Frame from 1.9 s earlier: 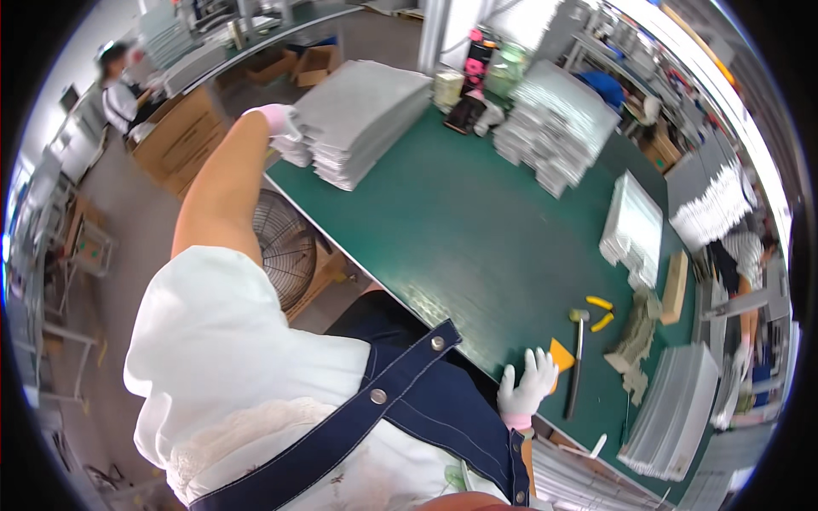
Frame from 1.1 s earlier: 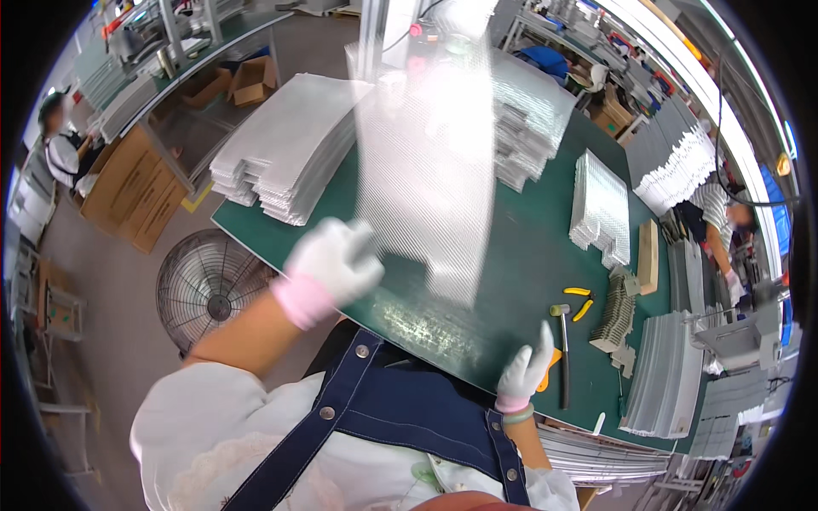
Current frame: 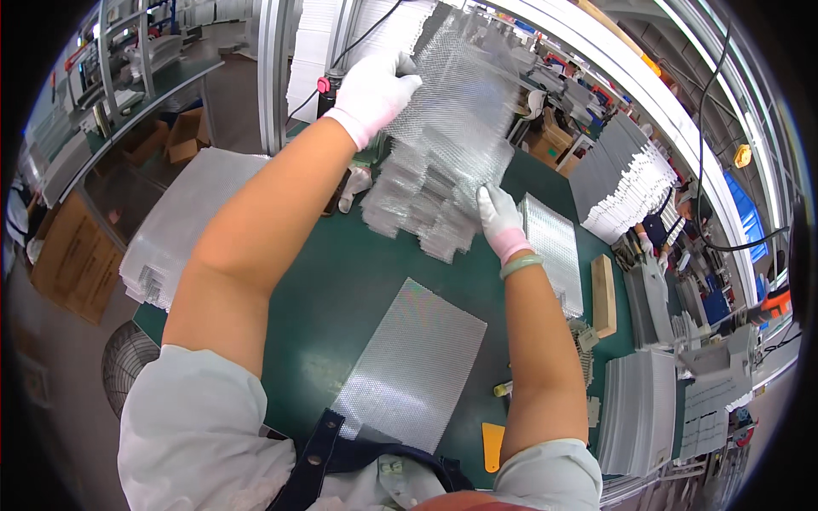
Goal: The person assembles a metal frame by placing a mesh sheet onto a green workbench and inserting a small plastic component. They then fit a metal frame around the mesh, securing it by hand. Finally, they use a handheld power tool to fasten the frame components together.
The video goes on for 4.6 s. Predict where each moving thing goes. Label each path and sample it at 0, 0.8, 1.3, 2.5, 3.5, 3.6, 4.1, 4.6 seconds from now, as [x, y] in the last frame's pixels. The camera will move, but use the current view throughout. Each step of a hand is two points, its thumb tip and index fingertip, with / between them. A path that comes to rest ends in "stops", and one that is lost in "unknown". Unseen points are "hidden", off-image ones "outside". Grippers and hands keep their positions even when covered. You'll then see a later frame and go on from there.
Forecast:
coarse notched metal mesh sheet: [458, 102] [437, 99] [466, 145] [414, 376] stops
left hand: [420, 81]/[411, 77] [413, 64]/[403, 58] [378, 128]/[369, 97] [360, 386]/[355, 359] [361, 410]/[370, 368] [360, 418]/[366, 366] [357, 427]/[358, 370] [360, 425]/[357, 371]
right hand: [475, 193]/[487, 186] [502, 137]/[502, 137] [535, 197]/[536, 167] [432, 421]/[465, 408] [419, 430]/[446, 395] [455, 388]/[463, 390] [540, 255]/[561, 259] [558, 251]/[572, 260]

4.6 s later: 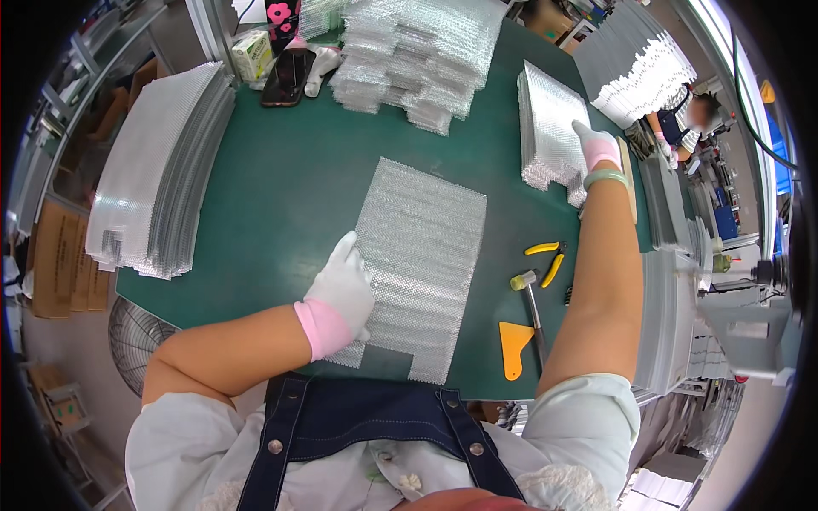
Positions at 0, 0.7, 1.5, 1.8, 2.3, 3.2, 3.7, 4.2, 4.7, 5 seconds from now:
shiny notched metal mesh sheet: [557, 120] [556, 122] [597, 105] [597, 112] [644, 115] [412, 294] [405, 285] [403, 292] stops
left hand: [360, 339]/[349, 275] [360, 343]/[348, 282] [357, 338]/[347, 277] [358, 339]/[348, 273] [357, 334]/[344, 273] [363, 307]/[339, 261] [364, 306]/[334, 266] [366, 320]/[354, 281] [355, 325]/[327, 312] [360, 331]/[328, 317]
right hand: [569, 124]/[585, 136] [589, 134]/[601, 139] [621, 144]/[652, 148] [615, 151]/[638, 138] [685, 159]/[693, 146] [440, 349]/[471, 333] [434, 344]/[464, 331] [430, 345]/[444, 333] [428, 346]/[468, 326] [430, 348]/[467, 323]

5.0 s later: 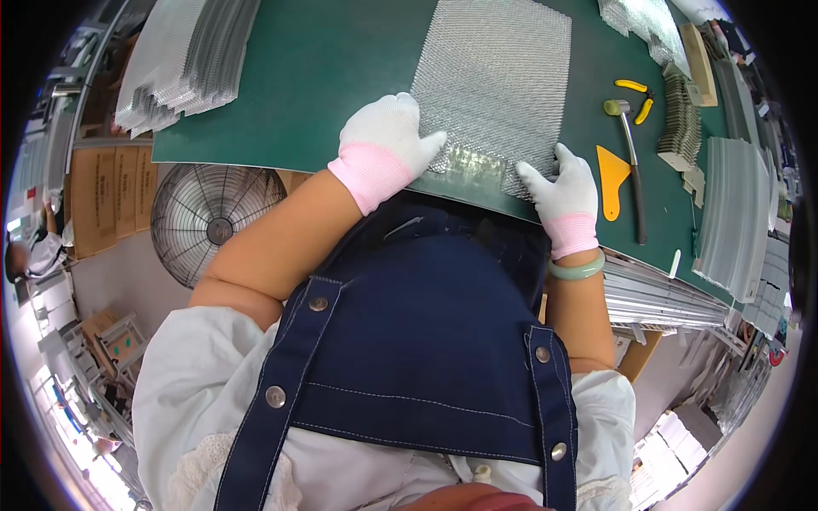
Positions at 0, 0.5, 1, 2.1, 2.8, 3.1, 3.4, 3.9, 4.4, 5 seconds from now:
shiny notched metal mesh sheet: [492, 89] [491, 81] [502, 93] [486, 115] [489, 122] [483, 123] [483, 117] [498, 120] [502, 119] [503, 134]
grey-green plastic latch: hidden hidden [692, 176] [471, 216] [470, 213] [470, 215] [470, 215] [490, 212] [493, 207] [495, 223]
left hand: [440, 134]/[402, 122] [443, 197]/[443, 158] [443, 205]/[441, 187] [432, 178]/[434, 192] [434, 185]/[440, 200] [449, 210]/[444, 221] [447, 210]/[445, 222] [451, 241]/[444, 246] [489, 171]/[520, 137] [493, 190]/[522, 161]
right hand: [520, 167]/[559, 148] [471, 217]/[501, 176] [695, 182]/[706, 172] [484, 226]/[471, 213] [484, 225]/[470, 219] [506, 217]/[489, 213] [522, 212]/[506, 210] [536, 217]/[517, 213] [493, 206]/[469, 216] [493, 223]/[472, 226]

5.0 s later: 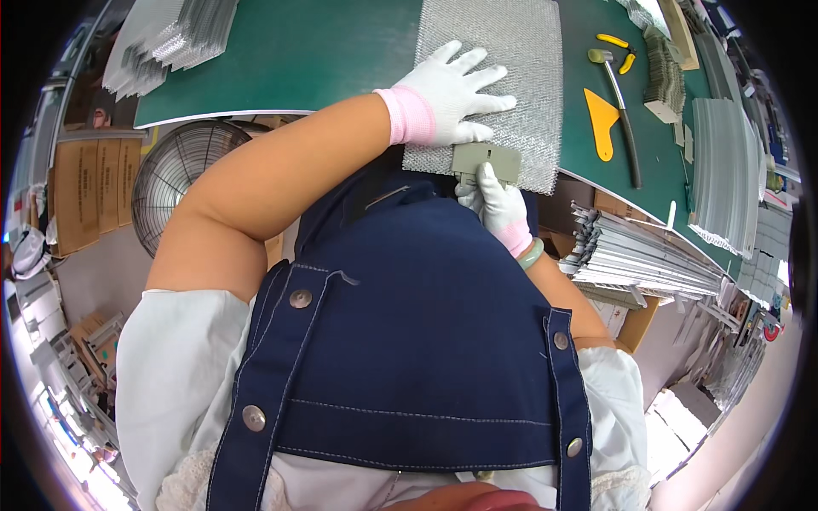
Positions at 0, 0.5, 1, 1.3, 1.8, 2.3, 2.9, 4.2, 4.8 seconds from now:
shiny notched metal mesh sheet: [489, 79] [498, 71] [531, 54] [520, 55] stops
grey-green plastic latch: [487, 162] [499, 157] [526, 133] [514, 124] stops
bendable aluminium frame strip: hidden hidden hidden hidden [642, 243] [633, 234] [624, 174] [452, 214] [448, 209]
left hand: [483, 130]/[511, 101] [455, 171]/[507, 137] [500, 164]/[533, 118] [496, 189]/[534, 143] [549, 215]/[558, 218] [512, 234]/[522, 224] [569, 46]/[623, 213] [403, 127]/[404, 137] [392, 136]/[408, 121]
right hand: [484, 162]/[463, 170] [598, 242]/[599, 252] [594, 261]/[591, 264] [605, 259]/[598, 261] [601, 229]/[597, 226] [600, 216]/[604, 209] [651, 291]/[624, 238] [538, 181]/[533, 180] [534, 170]/[528, 169]

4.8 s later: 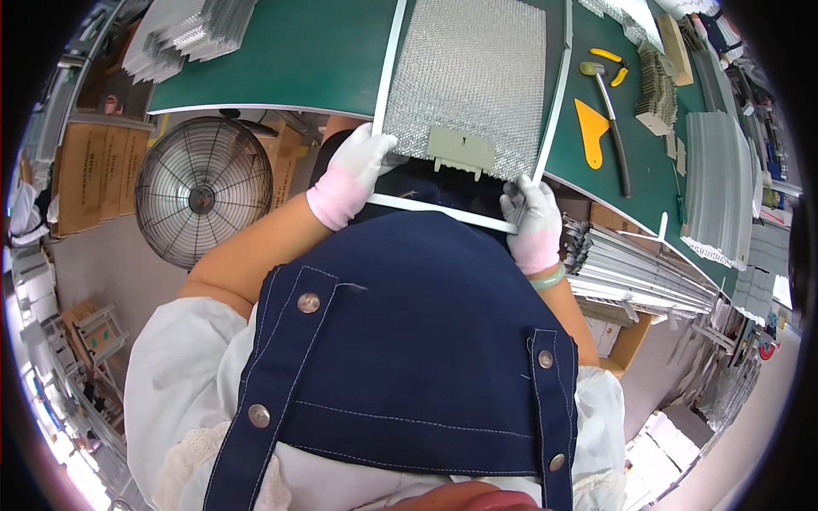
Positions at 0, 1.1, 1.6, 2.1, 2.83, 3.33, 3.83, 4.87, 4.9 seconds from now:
shiny notched metal mesh sheet: [469, 79] [464, 84] [459, 95] [461, 100] [458, 103] [457, 106] [460, 110] [467, 113] [467, 112]
grey-green plastic latch: [461, 149] [450, 162] [449, 168] [452, 163] [445, 168] [440, 168] [453, 170] [459, 177] [459, 177]
bendable aluminium frame strip: [441, 212] [441, 203] [438, 197] [441, 189] [439, 191] [434, 190] [442, 192] [450, 195] [451, 195]
left hand: [391, 139]/[407, 126] [388, 127]/[393, 123] [389, 136]/[403, 136] [400, 130]/[411, 132] [398, 135]/[402, 132] [395, 170]/[410, 140] [413, 171]/[422, 159] [421, 162]/[429, 173] [421, 162]/[429, 173]
right hand: [526, 177]/[521, 177] [515, 178]/[513, 176] [522, 175]/[509, 172] [514, 165]/[509, 169] [502, 175]/[496, 168] [496, 176]/[484, 170] [497, 190]/[479, 191] [503, 186]/[485, 184] [503, 186]/[485, 183]

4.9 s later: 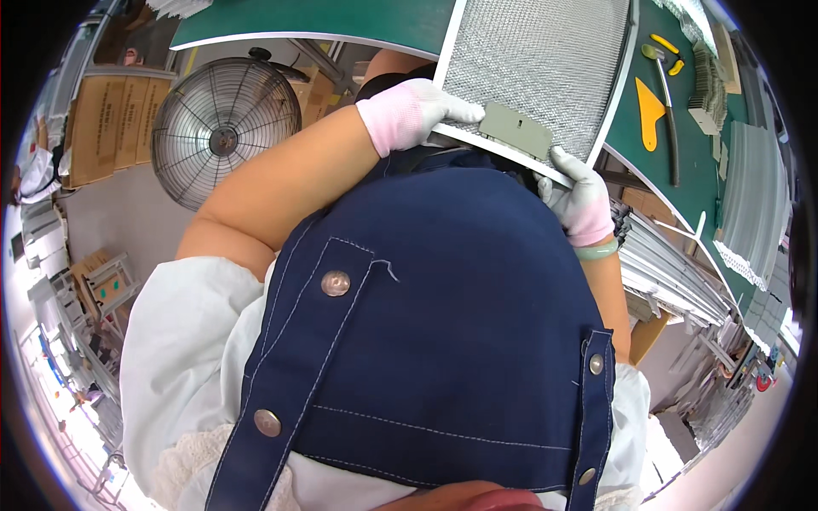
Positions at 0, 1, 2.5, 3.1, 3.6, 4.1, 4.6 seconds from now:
shiny notched metal mesh sheet: [537, 61] [537, 62] [580, 4] outside [605, 67] [571, 144] [563, 131]
grey-green plastic latch: [516, 130] [492, 162] [502, 167] [516, 168] [664, 249] [672, 265] [675, 261]
bendable aluminium frame strip: [502, 149] [437, 164] [491, 189] [505, 191] [671, 271] [682, 285] [682, 281]
left hand: [477, 109]/[482, 123] [458, 67]/[461, 69] outside unknown
right hand: [556, 149]/[537, 144] [575, 150]/[559, 131] [601, 171]/[596, 127] [620, 167]/[609, 124] [706, 190]/[688, 146] [698, 177]/[698, 158] [696, 153]/[710, 157]

